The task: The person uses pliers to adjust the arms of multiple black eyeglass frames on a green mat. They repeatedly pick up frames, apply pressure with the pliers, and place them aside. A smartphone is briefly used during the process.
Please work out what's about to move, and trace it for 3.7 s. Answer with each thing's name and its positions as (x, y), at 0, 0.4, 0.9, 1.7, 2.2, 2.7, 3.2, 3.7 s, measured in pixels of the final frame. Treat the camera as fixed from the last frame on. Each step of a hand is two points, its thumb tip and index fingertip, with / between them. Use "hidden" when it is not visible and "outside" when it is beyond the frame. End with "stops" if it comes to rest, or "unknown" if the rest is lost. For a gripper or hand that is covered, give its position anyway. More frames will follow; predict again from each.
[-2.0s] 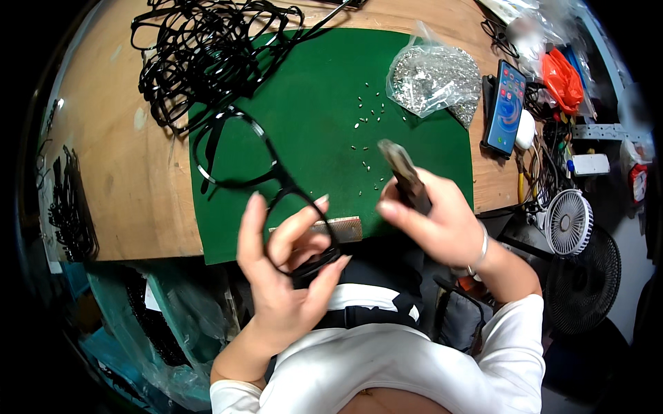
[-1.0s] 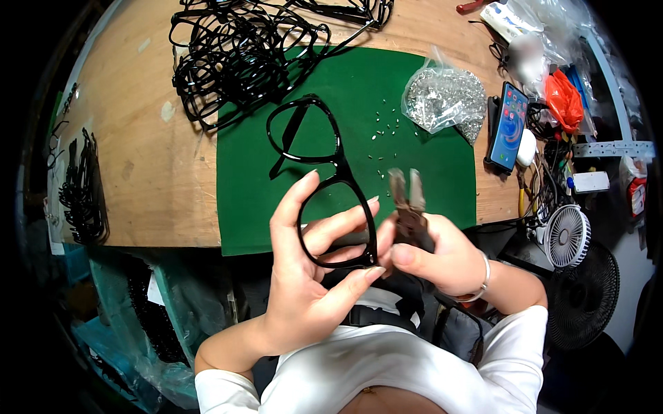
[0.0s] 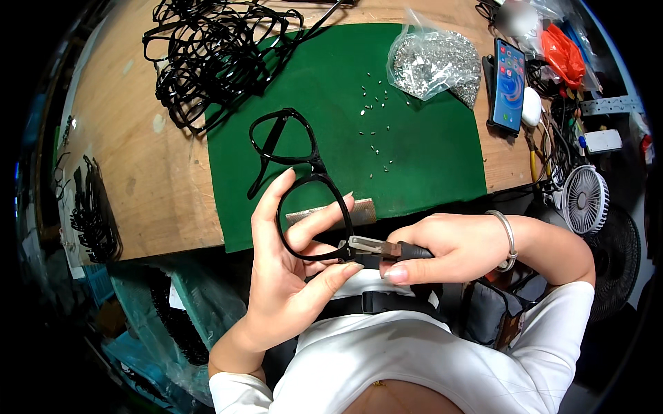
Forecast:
flat-nose pliers with dark handles: (394, 249) (391, 230) (393, 164) (393, 175) (387, 180) (410, 220) (400, 244) (399, 194)
black eyeglass frame: (316, 167) (288, 190) (324, 235) (367, 251) (369, 276) (357, 284) (365, 289) (368, 287)
left hand: (351, 261)/(284, 173) (322, 272)/(258, 193) (334, 313)/(308, 219) (378, 261)/(357, 211) (377, 284)/(362, 221) (359, 296)/(361, 244) (361, 298)/(364, 253) (369, 290)/(371, 236)
right hand: (388, 280)/(396, 275) (390, 254)/(392, 232) (404, 176)/(401, 163) (365, 201)/(368, 202) (368, 213)/(371, 220) (401, 252)/(403, 250) (397, 266)/(410, 247) (392, 217)/(397, 195)

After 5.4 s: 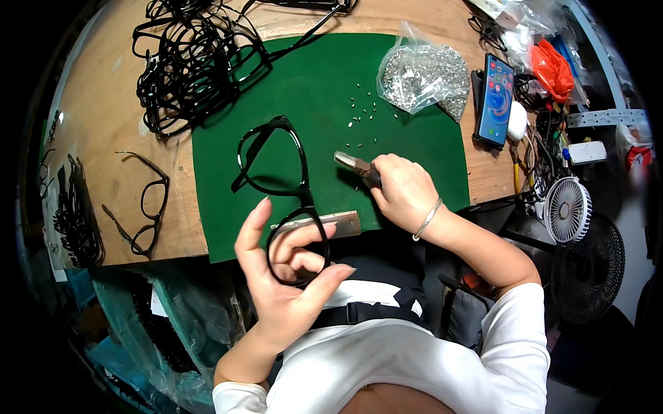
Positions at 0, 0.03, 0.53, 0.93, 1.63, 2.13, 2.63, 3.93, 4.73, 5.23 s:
flat-nose pliers with dark handles: (368, 172) (368, 171) (399, 224) (386, 209) (369, 212) (377, 218) (369, 269) (353, 185) (374, 193) (367, 195)
black eyeglass frame: (305, 199) (309, 198) (300, 183) (328, 173) (308, 177) (299, 178) (301, 182) (316, 265) (353, 266) (356, 283)
left hand: (344, 273)/(263, 199) (351, 275)/(268, 197) (363, 255)/(288, 199) (370, 266)/(303, 183) (356, 274)/(282, 187) (349, 280)/(269, 190) (339, 280)/(273, 191) (315, 266)/(317, 263) (361, 273)/(343, 224) (359, 291)/(342, 233)
right hand: (375, 184)/(381, 172) (375, 184)/(381, 172) (364, 245)/(369, 234) (366, 252)/(368, 253) (351, 257)/(357, 258) (361, 264)/(359, 255) (362, 297)/(385, 273) (362, 198)/(365, 185) (349, 209)/(347, 221) (344, 225)/(346, 231)

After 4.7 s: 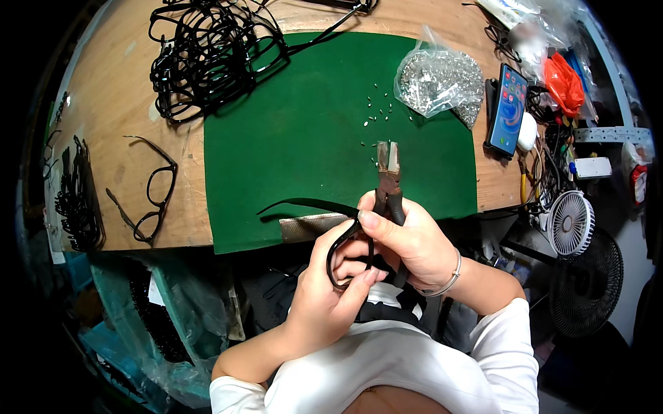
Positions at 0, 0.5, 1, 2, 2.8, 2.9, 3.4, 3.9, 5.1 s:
flat-nose pliers with dark handles: (390, 193) (385, 194) (400, 213) (400, 247) (377, 195) (387, 199) (399, 205) (390, 165) (391, 213)
black eyeglass frame: (363, 265) (364, 282) (343, 298) (348, 305) (152, 185) (155, 183) (152, 196) stops
black eyeglass frame: hidden hidden hidden hidden hidden hidden (223, 86) (266, 158) (338, 168)
left hand: (370, 273)/(355, 222) (368, 290)/(355, 231) (343, 309)/(341, 250) (347, 310)/(351, 258) (157, 186)/(147, 164) (157, 190)/(148, 161) (201, 111)/(199, 104) (253, 248)/(216, 188) (368, 274)/(304, 175)
right hand: (365, 207)/(360, 219) (361, 222)/(360, 229) (384, 259)/(379, 248) (400, 280)/(402, 260) (374, 212)/(378, 196) (381, 216)/(384, 198) (392, 222)/(395, 206) (400, 179)/(402, 169) (371, 260)/(364, 253)

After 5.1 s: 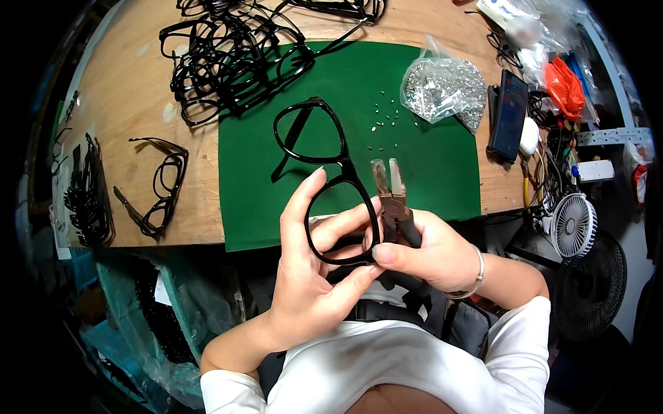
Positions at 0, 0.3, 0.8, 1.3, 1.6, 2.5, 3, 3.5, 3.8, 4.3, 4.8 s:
flat-nose pliers with dark handles: (395, 209) (403, 265) (385, 259) (401, 170) (382, 160) (393, 182) (387, 190) (388, 192) (403, 200) (387, 253) (395, 213)
black eyeglass frame: (346, 168) (328, 174) (333, 174) (297, 215) (300, 217) (364, 257) (366, 286) (363, 278) (352, 289) (353, 295) (353, 288)
left hand: (374, 267)/(315, 175) (359, 275)/(295, 179) (359, 267)/(301, 180) (328, 277)/(281, 218) (336, 287)/(274, 203) (370, 269)/(355, 218) (364, 291)/(359, 232) (362, 287)/(356, 234) (351, 299)/(350, 242) (350, 303)/(355, 256) (356, 289)/(355, 242)
right hand: (377, 252)/(371, 248) (396, 289)/(394, 278) (382, 282)/(395, 263) (397, 184)/(399, 174) (392, 173)/(393, 161) (364, 203)/(367, 214) (370, 220)/(368, 230) (364, 224)/(365, 227) (381, 240)/(381, 233) (384, 276)/(398, 263) (392, 239)/(396, 218)

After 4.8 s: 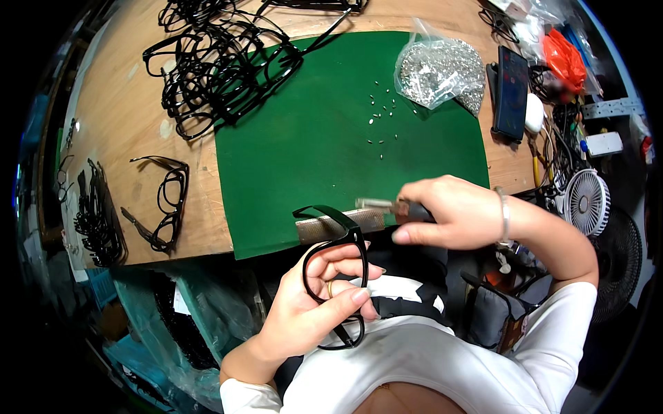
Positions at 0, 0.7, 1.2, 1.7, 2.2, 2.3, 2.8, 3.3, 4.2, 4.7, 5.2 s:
flat-nose pliers with dark handles: (401, 209) (390, 193) (410, 203) (382, 152) (407, 182) (407, 203) (388, 182) (394, 197) (392, 232) (386, 167) (383, 144)
black eyeglass frame: (359, 292) (160, 201) (170, 211) stops
black eyeglass frame: hidden hidden (261, 74) (256, 186) (301, 167) (304, 166) (319, 150) (324, 158) (311, 165) (294, 221) (353, 251)
left hand: (362, 293)/(359, 244) (177, 195)/(164, 185) (255, 80)/(250, 81) (287, 266)/(222, 209) (362, 241)/(278, 184) (368, 237)/(284, 188) (376, 238)/(293, 164) (379, 267)/(291, 170) (357, 258)/(287, 174) (330, 275)/(274, 223) (342, 249)/(349, 254)
right hand: (398, 237)/(403, 214) (391, 211)/(395, 195) (407, 217)/(409, 201) (390, 164)/(390, 151) (392, 204)/(391, 191) (379, 222)/(382, 209) (367, 224)/(373, 223) (375, 247)/(373, 247) (397, 253)/(397, 230) (391, 179)/(390, 152) (393, 159)/(394, 150)

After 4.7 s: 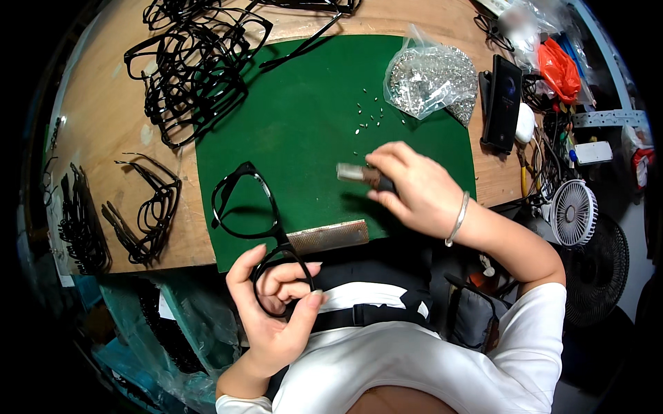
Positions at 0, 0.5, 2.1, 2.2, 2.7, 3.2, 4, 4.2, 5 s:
flat-nose pliers with dark handles: (373, 178) (370, 153) (394, 256) (389, 256) (390, 249) (380, 186) (384, 200) (398, 177) (392, 156)
black eyeglass frame: (279, 236) (338, 268) (349, 304) (350, 306) (353, 308) (221, 225) (143, 222) stops
black eyeglass frame: hidden hidden hidden hidden hidden hidden (217, 90) (283, 108) (284, 179)
left hand: (317, 291)/(258, 240) (328, 267)/(335, 271) (347, 311)/(349, 257) (348, 313)/(352, 259) (351, 311)/(353, 258) (245, 225)/(227, 188) (209, 112)/(204, 109) (232, 106)/(245, 118) (338, 267)/(238, 179)
right hand: (377, 190)/(378, 163) (380, 169)/(381, 159) (387, 286)/(391, 269) (384, 287)/(392, 271) (388, 285)/(408, 268) (373, 206)/(379, 194) (380, 214)/(383, 203) (394, 194)/(397, 185) (388, 173)/(396, 164)

